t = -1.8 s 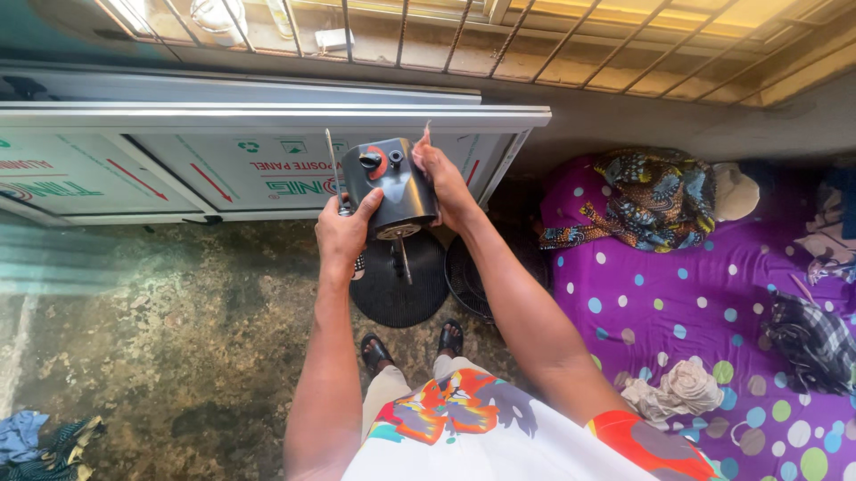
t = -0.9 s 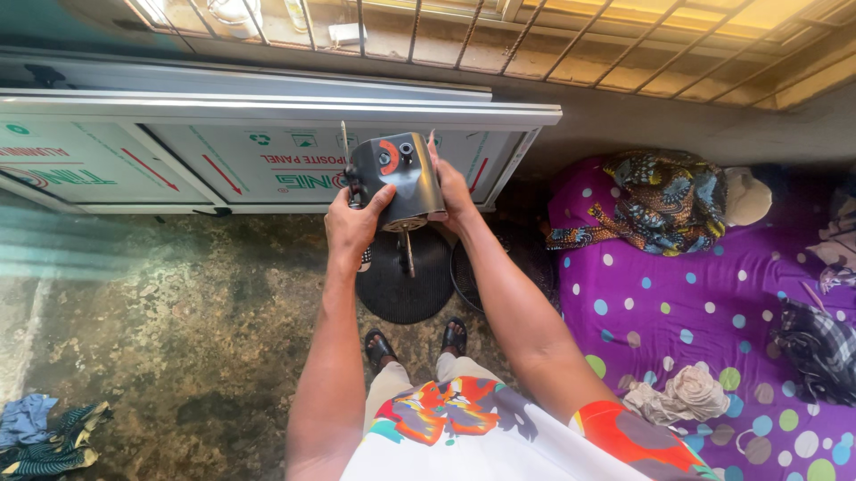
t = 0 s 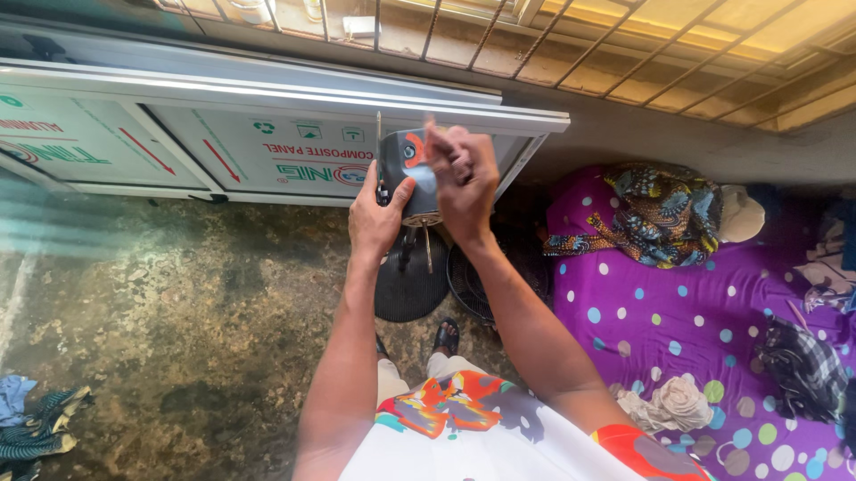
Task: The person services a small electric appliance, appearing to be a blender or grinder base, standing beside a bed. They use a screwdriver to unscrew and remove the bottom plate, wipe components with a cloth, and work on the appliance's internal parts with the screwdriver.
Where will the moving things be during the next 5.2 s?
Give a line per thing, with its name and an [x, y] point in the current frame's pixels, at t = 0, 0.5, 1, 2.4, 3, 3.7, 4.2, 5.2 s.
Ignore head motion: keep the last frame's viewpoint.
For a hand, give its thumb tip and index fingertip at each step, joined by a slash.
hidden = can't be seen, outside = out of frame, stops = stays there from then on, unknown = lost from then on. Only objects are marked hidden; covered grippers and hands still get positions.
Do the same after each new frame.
dark grey fan motor housing: [412, 178] [420, 178] [416, 184] [476, 171] [450, 183] [425, 164] [423, 162] [427, 157]
red and white handled screwdriver: [381, 180] [377, 178] [379, 185] [372, 240] [392, 213] [373, 193] [381, 191] [382, 172]
small pink cloth: [449, 155] [458, 158] [408, 154] [450, 157] [442, 106] [473, 237] [464, 226] [427, 200]
left hand: [412, 180]/[372, 158] [384, 178]/[381, 180] [390, 185]/[384, 190] [363, 219]/[380, 223] [392, 198]/[403, 192] [387, 191]/[386, 186] [392, 194]/[381, 174] [402, 189]/[386, 183]
right hand: [433, 153]/[440, 146] [471, 143]/[457, 146] [417, 152]/[409, 137] [418, 204]/[422, 185] [447, 98]/[445, 95] [467, 208]/[468, 188] [469, 194]/[462, 185] [433, 221]/[427, 209]

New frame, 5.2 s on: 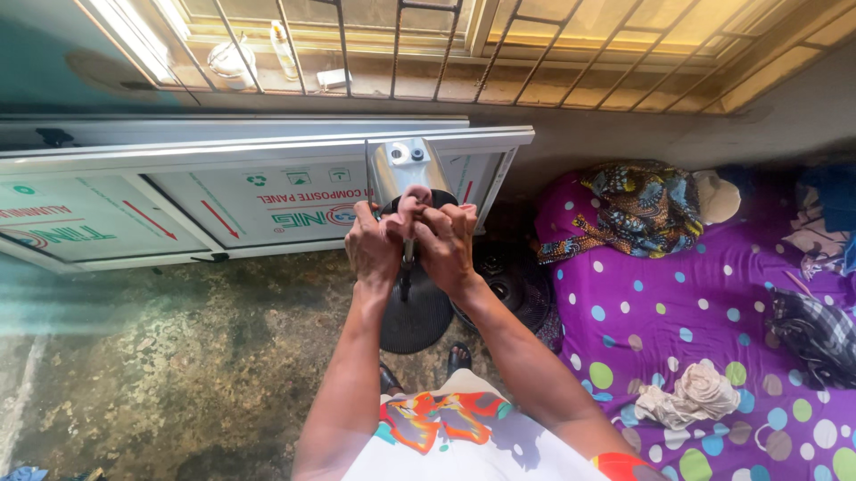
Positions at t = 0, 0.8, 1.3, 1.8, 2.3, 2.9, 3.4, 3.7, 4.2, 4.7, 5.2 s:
dark grey fan motor housing: [407, 176] [407, 178] [415, 180] [415, 177] [413, 180] [412, 181] [397, 191] [407, 191] [403, 188] [402, 194] [406, 194]
red and white handled screwdriver: [368, 198] [370, 202] [364, 200] [371, 200] [373, 204] [369, 205] [356, 223] [359, 222] [359, 219] [352, 217] [370, 230]
small pink cloth: [412, 214] [411, 211] [408, 219] [419, 218] [428, 228] [421, 235] [404, 256] [406, 259] [398, 258] [395, 258] [408, 263]
small black knob: hidden [376, 220] [375, 217] [382, 217] [381, 221] [377, 224] [363, 240] [366, 239] [364, 237] [359, 236] [378, 247]
left hand: [389, 210]/[373, 207] [384, 212]/[370, 207] [385, 209]/[369, 207] [390, 210]/[377, 207] [388, 214]/[376, 208] [384, 217]/[373, 213] [372, 232]/[359, 226] [376, 229]/[363, 229] [377, 226]/[364, 227] [369, 224]/[356, 225] [388, 234]/[372, 231]
right hand: [421, 233]/[413, 221] [409, 204]/[414, 204] [418, 235]/[410, 219] [436, 228]/[431, 215] [440, 229]/[439, 227] [444, 230]/[441, 226] [417, 239]/[412, 237] [419, 244]/[401, 236] [390, 243]/[383, 234] [398, 255]/[392, 263] [424, 246]/[423, 244]

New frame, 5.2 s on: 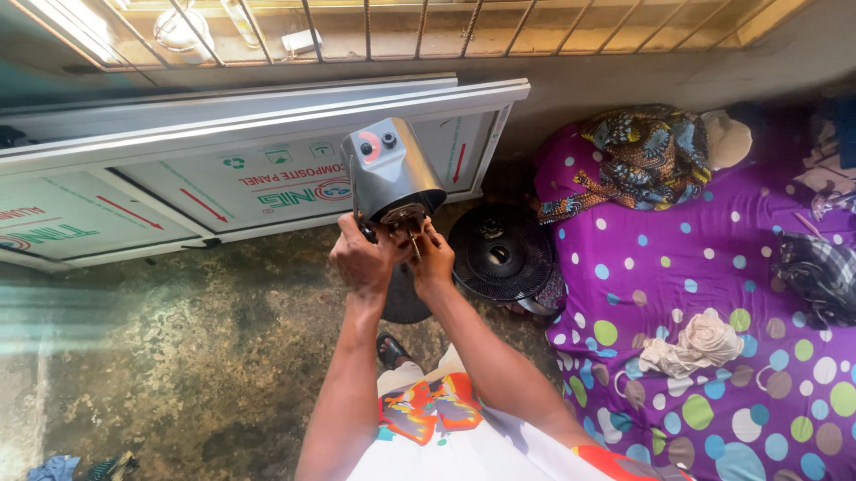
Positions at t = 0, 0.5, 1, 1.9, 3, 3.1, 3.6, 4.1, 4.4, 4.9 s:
small pink cloth: [403, 240] [406, 247] [404, 240] [402, 243] [440, 216] [435, 204] [412, 218] [417, 224] [420, 231] [434, 206]
right hand: [417, 222]/[417, 219] [423, 216]/[423, 203] [424, 218]/[421, 212] [420, 209]/[410, 206] [449, 198]/[455, 187] [447, 193]/[451, 183] [422, 178]/[415, 183] [419, 183]/[410, 188] [425, 207]/[420, 206] [437, 210]/[447, 197]

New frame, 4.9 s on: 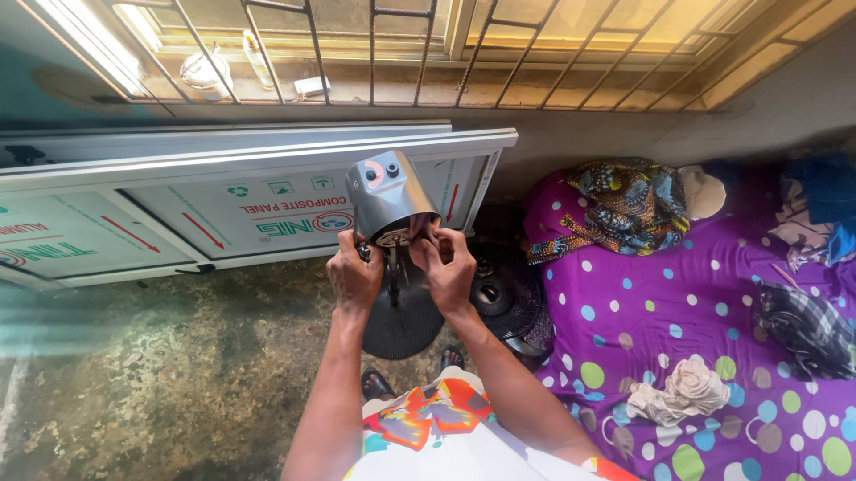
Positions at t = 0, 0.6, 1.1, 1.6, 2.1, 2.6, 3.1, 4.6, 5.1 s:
dark grey fan motor housing: [392, 196] [384, 191] [382, 194] [390, 196] [386, 199] [377, 206] stops
red and white handled screwdriver: [356, 234] [358, 227] [357, 231] [352, 229] [342, 233] [352, 322] [414, 321] [478, 277] [512, 262]
small pink cloth: [424, 238] [409, 229] [404, 243] [410, 257] [469, 332] [439, 344] [443, 332] [476, 344] [447, 337]
small black knob: [364, 250] [362, 246] [363, 249] [359, 243] [345, 245] hidden hidden [499, 289] [512, 278]
left hand: [373, 240]/[359, 238] [371, 235]/[359, 232] [371, 237]/[356, 237] [369, 230]/[352, 233] [355, 237]/[345, 231] [352, 290]/[357, 289] [396, 289]/[430, 288] [461, 333]/[467, 308] [424, 333]/[439, 323]
right hand: [427, 242]/[437, 230] [407, 213]/[407, 203] [413, 208]/[394, 226] [423, 269]/[419, 270] [481, 295]/[475, 308] [422, 313]/[413, 295] [418, 333]/[408, 298] [511, 274]/[493, 276] [522, 265]/[511, 262]

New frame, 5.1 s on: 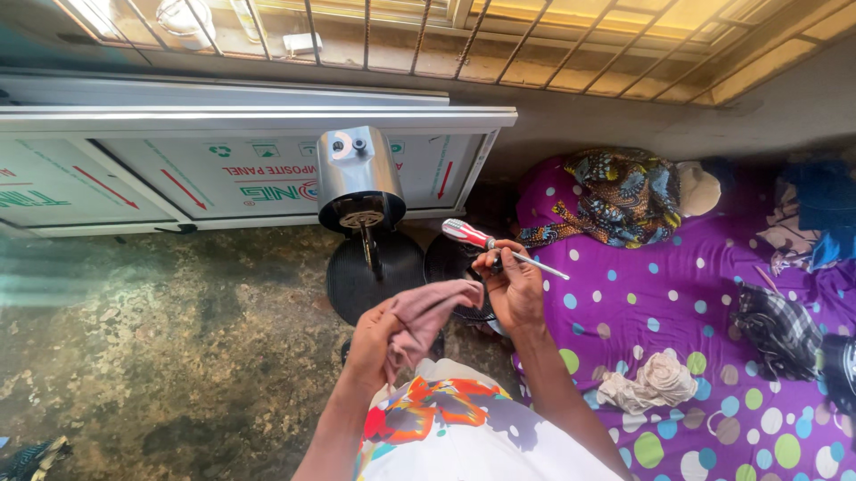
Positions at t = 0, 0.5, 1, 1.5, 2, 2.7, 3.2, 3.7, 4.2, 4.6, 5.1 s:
red and white handled screwdriver: [498, 247] [449, 252] [415, 215] [413, 218] [415, 219] [412, 222] [402, 227] [405, 228] [412, 228] [411, 232] [414, 225]
small pink cloth: [425, 318] [402, 260] [397, 237] [398, 232] [397, 235] [393, 234] [375, 248] [343, 266] [335, 239] [336, 249] [379, 244]
left hand: [402, 313]/[418, 303] [409, 268]/[393, 246] [408, 236]/[391, 210] [406, 229]/[396, 216] [404, 230]/[400, 219] [396, 230]/[390, 206] [390, 248]/[385, 234] [368, 280]/[350, 251] [362, 240]/[359, 229] [362, 248]/[358, 228] [402, 241]/[392, 219]
right hand: [507, 252]/[497, 247] [445, 230]/[444, 235] [403, 207]/[403, 211] [404, 216]/[408, 226] [404, 216]/[400, 220] [406, 214]/[406, 219] [398, 218]/[405, 226] [393, 214]/[404, 225] [400, 213]/[409, 225] [403, 215]/[409, 224] [402, 211]/[408, 231]

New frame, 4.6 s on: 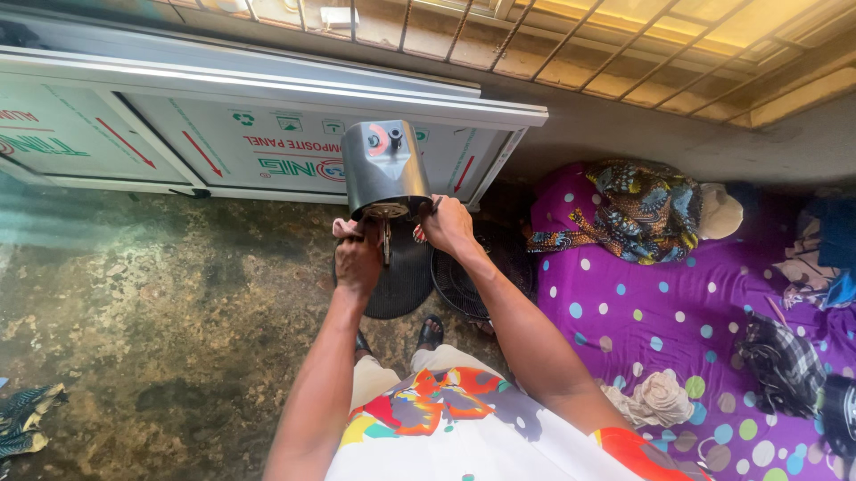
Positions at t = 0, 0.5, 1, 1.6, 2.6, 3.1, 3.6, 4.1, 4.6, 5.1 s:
red and white handled screwdriver: [427, 222] [431, 215] [435, 215] [438, 225] [389, 328] [305, 224] [319, 222] [329, 225] [338, 223] [345, 225]
small pink cloth: [349, 230] [393, 230] [397, 231] [414, 251] [358, 322] [311, 267] [317, 274] [321, 274] [327, 271] [336, 273]
small black knob: hidden hidden hidden hidden [499, 276] [415, 133] [396, 114] [392, 130] [390, 144] [393, 146]
left hand: [375, 232]/[374, 212] [417, 230]/[409, 206] [416, 238]/[417, 221] [401, 229]/[415, 231] [366, 350]/[372, 329] [297, 262]/[320, 247] [313, 257]/[334, 252] [324, 260]/[341, 256] [332, 257]/[346, 253] [340, 259]/[352, 257]
right hand: [421, 203]/[426, 214] [421, 199]/[424, 220] [424, 201]/[422, 213] [432, 208]/[432, 218] [490, 282]/[491, 266] [409, 149]/[405, 118] [398, 126]/[382, 108] [402, 142]/[377, 119] [400, 150]/[374, 135] [398, 155]/[382, 137]

